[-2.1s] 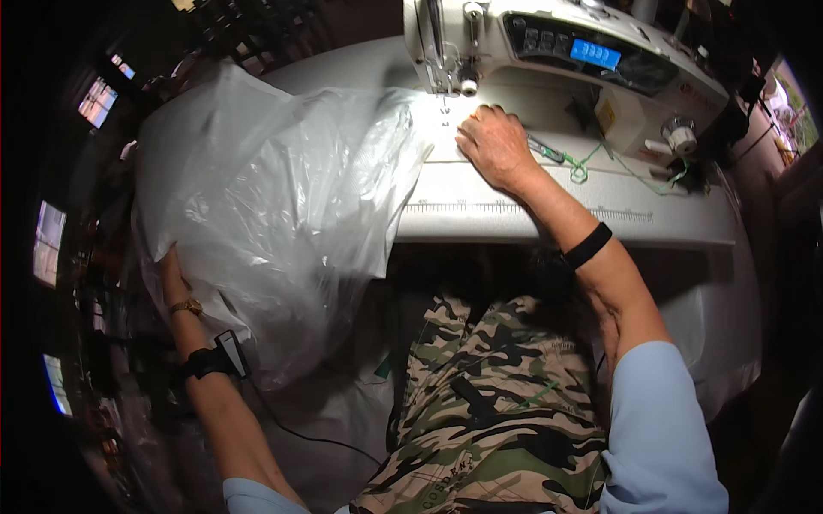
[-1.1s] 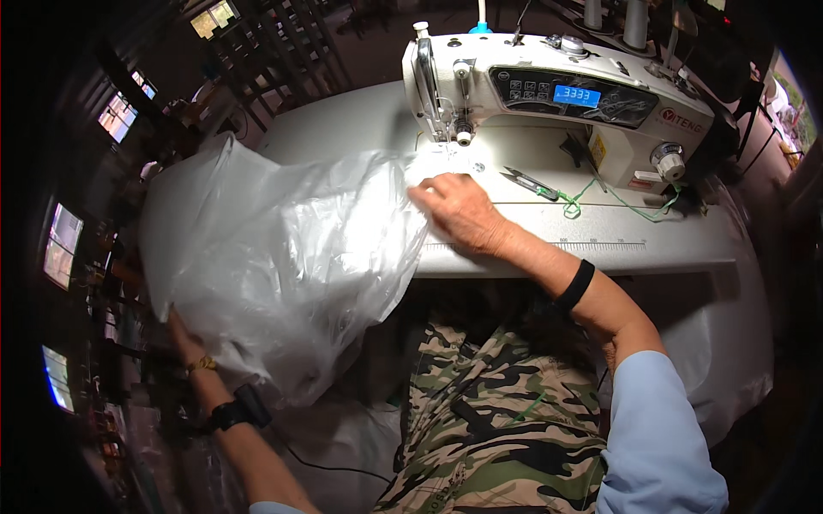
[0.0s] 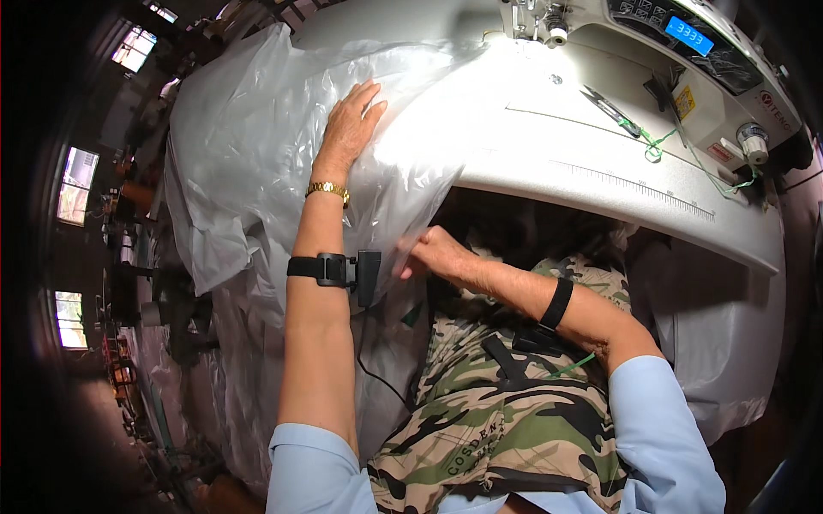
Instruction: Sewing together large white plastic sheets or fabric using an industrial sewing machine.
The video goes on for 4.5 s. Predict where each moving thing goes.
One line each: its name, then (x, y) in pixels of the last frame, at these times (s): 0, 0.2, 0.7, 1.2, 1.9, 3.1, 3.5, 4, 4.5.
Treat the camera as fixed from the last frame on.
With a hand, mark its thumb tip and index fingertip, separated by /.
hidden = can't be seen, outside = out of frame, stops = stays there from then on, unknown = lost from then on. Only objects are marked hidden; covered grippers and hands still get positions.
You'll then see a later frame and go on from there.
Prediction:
white woven plastic sheet: (309, 161) (310, 160) (357, 165) (322, 174) (319, 197) (326, 219) (346, 186) (369, 152) (344, 137)
clear plastic film: (354, 193) (360, 192) (328, 156) (349, 198) (349, 225) (344, 245) (365, 217) (384, 184) (362, 168)
left hand: (383, 104)/(376, 85) (382, 105)/(376, 86) (336, 140)/(326, 120) (446, 241)/(433, 224) (475, 256)/(468, 255) (445, 292)/(450, 248) (482, 278)/(489, 263) (488, 228)/(495, 214) (506, 117)/(504, 110)
right hand: (396, 241)/(395, 257) (396, 224)/(399, 233) (455, 288)/(464, 303) (445, 298)/(440, 305) (456, 314)/(450, 304) (505, 117)/(497, 107) (508, 114)/(520, 98) (506, 116)/(524, 105) (515, 109)/(516, 101)

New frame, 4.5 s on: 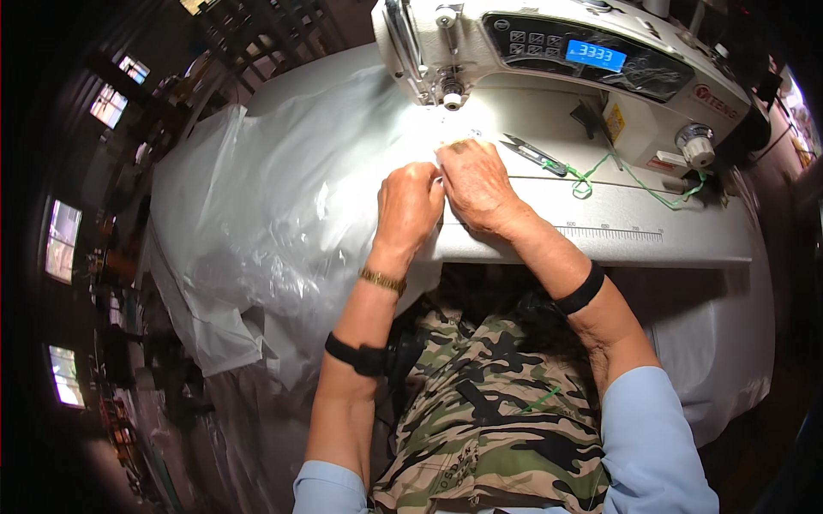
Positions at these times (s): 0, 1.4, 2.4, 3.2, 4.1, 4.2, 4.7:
white woven plastic sheet: (289, 225) (305, 303) (300, 328) (305, 329) (315, 260) (316, 252) (306, 232)
clear plastic film: (309, 251) (297, 279) (329, 331) (335, 338) (341, 296) (340, 292) (338, 251)
left hand: (433, 182)/(430, 175) (321, 214)/(319, 197) (443, 360)/(439, 361) (425, 367)/(426, 357) (414, 366)/(431, 344) (418, 361)/(434, 342) (410, 285)/(428, 271)
right hand: (441, 172)/(443, 162) (426, 376)/(419, 365) (448, 374)/(447, 375) (465, 308)/(456, 302) (436, 192)/(432, 180) (437, 188)/(438, 174) (429, 190)/(429, 155)

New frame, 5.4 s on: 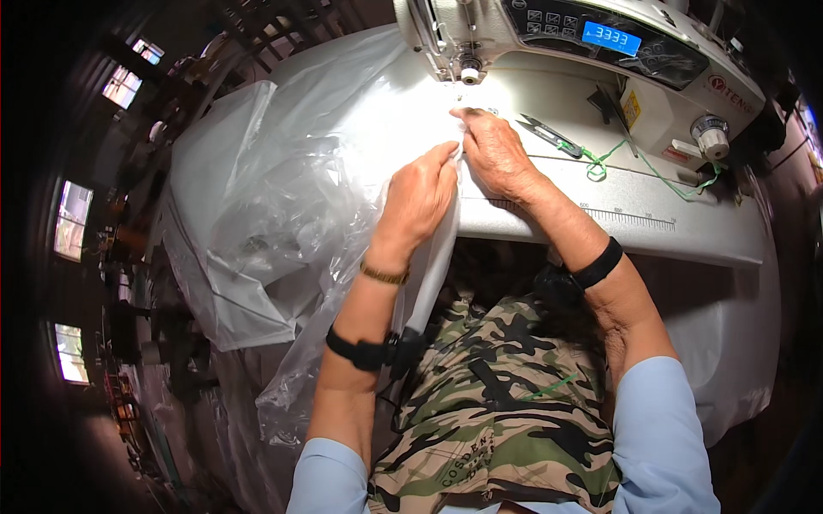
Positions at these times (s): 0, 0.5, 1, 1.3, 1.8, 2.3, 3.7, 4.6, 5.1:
white woven plastic sheet: (315, 206) (296, 245) (301, 273) (308, 266) (308, 266) (308, 266) (335, 226) (330, 227) (328, 253)
clear plastic film: (334, 231) (345, 264) (331, 248) (333, 256) (365, 275) (364, 235) (330, 266) (347, 277) (322, 290)
left hand: (447, 167)/(451, 146) (319, 377)/(293, 351) (369, 310)/(362, 306) (372, 320)/(369, 323) (350, 314)/(351, 323) (408, 351)/(401, 352) (224, 321)/(222, 319) (334, 278)/(321, 260) (441, 319)/(429, 294)
right hand: (471, 132)/(457, 112) (441, 235)/(436, 211) (467, 317)/(492, 313) (434, 314)/(432, 307) (420, 312)/(420, 320) (375, 326)/(367, 316) (427, 300)/(415, 302) (442, 329)/(431, 331) (429, 347)/(420, 353)

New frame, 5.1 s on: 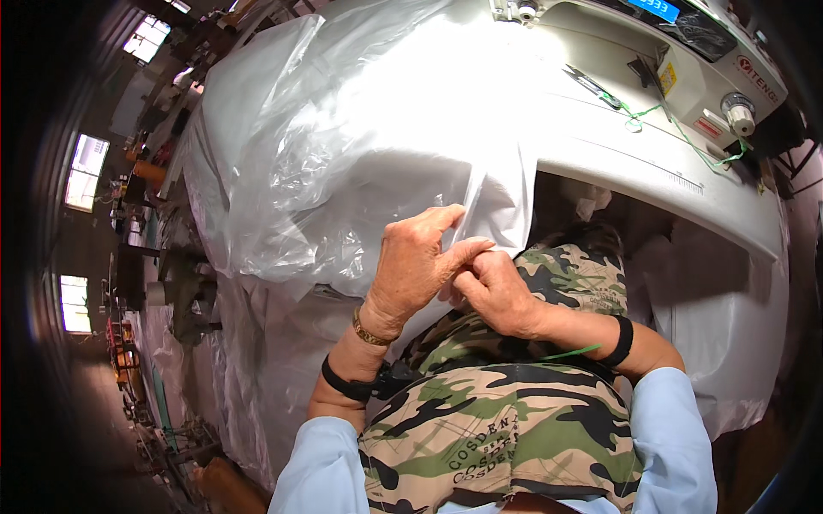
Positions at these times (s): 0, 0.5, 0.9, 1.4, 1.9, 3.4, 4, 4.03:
white woven plastic sheet: (366, 161) (367, 166) (365, 162) (369, 157) (357, 166) (335, 174) (337, 168) (333, 167)
clear plastic film: (354, 199) (348, 198) (345, 194) (342, 190) (330, 192) (307, 186) (308, 179) (310, 176)
left hand: (474, 240)/(464, 215) (467, 228)/(465, 228) (464, 223)/(464, 227) (451, 212)/(450, 215) (469, 228)/(469, 224) (444, 257)/(453, 246) (433, 250)/(439, 222) (432, 251)/(439, 220)
right hand: (456, 272)/(446, 281) (516, 235)/(528, 234) (503, 252)/(484, 256) (513, 219)/(499, 218) (444, 328)/(460, 326) (459, 164)/(455, 156) (489, 131)/(481, 128) (486, 131)/(480, 128)

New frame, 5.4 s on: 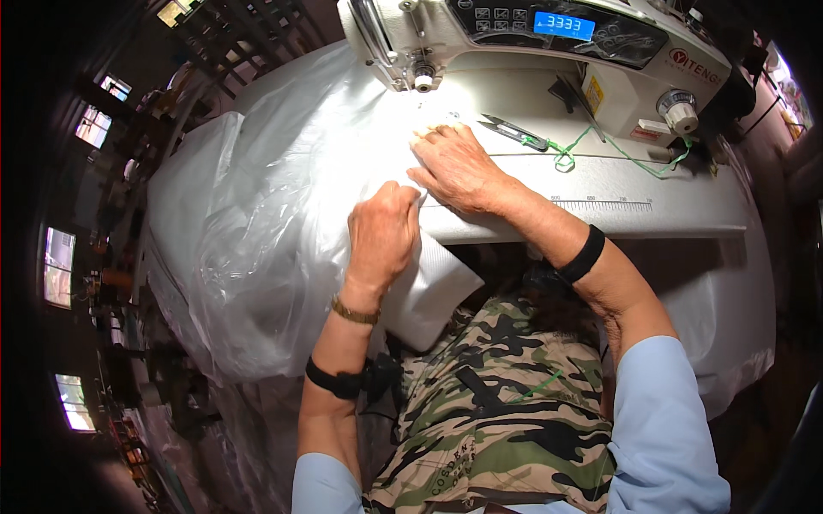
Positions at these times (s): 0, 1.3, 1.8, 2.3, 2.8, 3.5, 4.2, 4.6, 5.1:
white woven plastic sheet: (289, 225) (304, 247) (311, 260) stops
clear plastic film: (289, 244) (323, 312) (327, 316) (337, 312) (339, 310) (340, 301) (339, 283) (334, 295) (336, 298)
left hand: (409, 202)/(414, 199) (442, 364)/(439, 369) (446, 376)/(445, 381) (420, 387)/(421, 359) (311, 371)/(311, 368) (313, 370)/(316, 375) (305, 348)/(299, 355) (455, 333)/(435, 315) (440, 326)/(434, 321)
right hand: (416, 173)/(420, 148) (472, 301)/(467, 299) (489, 305)/(491, 276) (466, 334)/(454, 336) (466, 334)/(456, 335) (455, 295)/(450, 287) (450, 355)/(445, 365) (439, 379)/(451, 387) (449, 387)/(463, 379)

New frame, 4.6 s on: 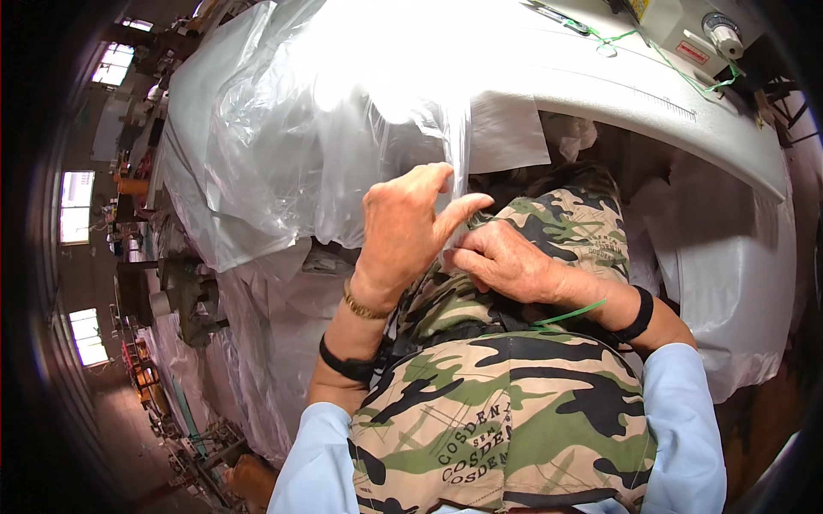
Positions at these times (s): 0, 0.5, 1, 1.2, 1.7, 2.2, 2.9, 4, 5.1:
white woven plastic sheet: (328, 103) (328, 103) (328, 103) (321, 102) (326, 104) (323, 114) (306, 105) (325, 81) (312, 69)
clear plastic film: (347, 148) (348, 147) (337, 152) (336, 148) (335, 144) (326, 146) (301, 142) (328, 109) (310, 94)
left hand: (476, 197)/(455, 173) (459, 189)/(454, 186) (449, 191)/(450, 183) (448, 190)/(449, 183) (457, 191)/(461, 168) (469, 177)/(453, 175) (442, 198)/(444, 199) (449, 176)/(448, 176) (431, 92)/(442, 74)
right hand: (450, 255)/(462, 272) (460, 265)/(477, 264) (507, 162)/(501, 162) (538, 132)/(552, 130) (472, 192)/(469, 197) (452, 228)/(463, 222) (453, 200)/(444, 194) (459, 44)/(468, 30) (482, 52)/(470, 45)

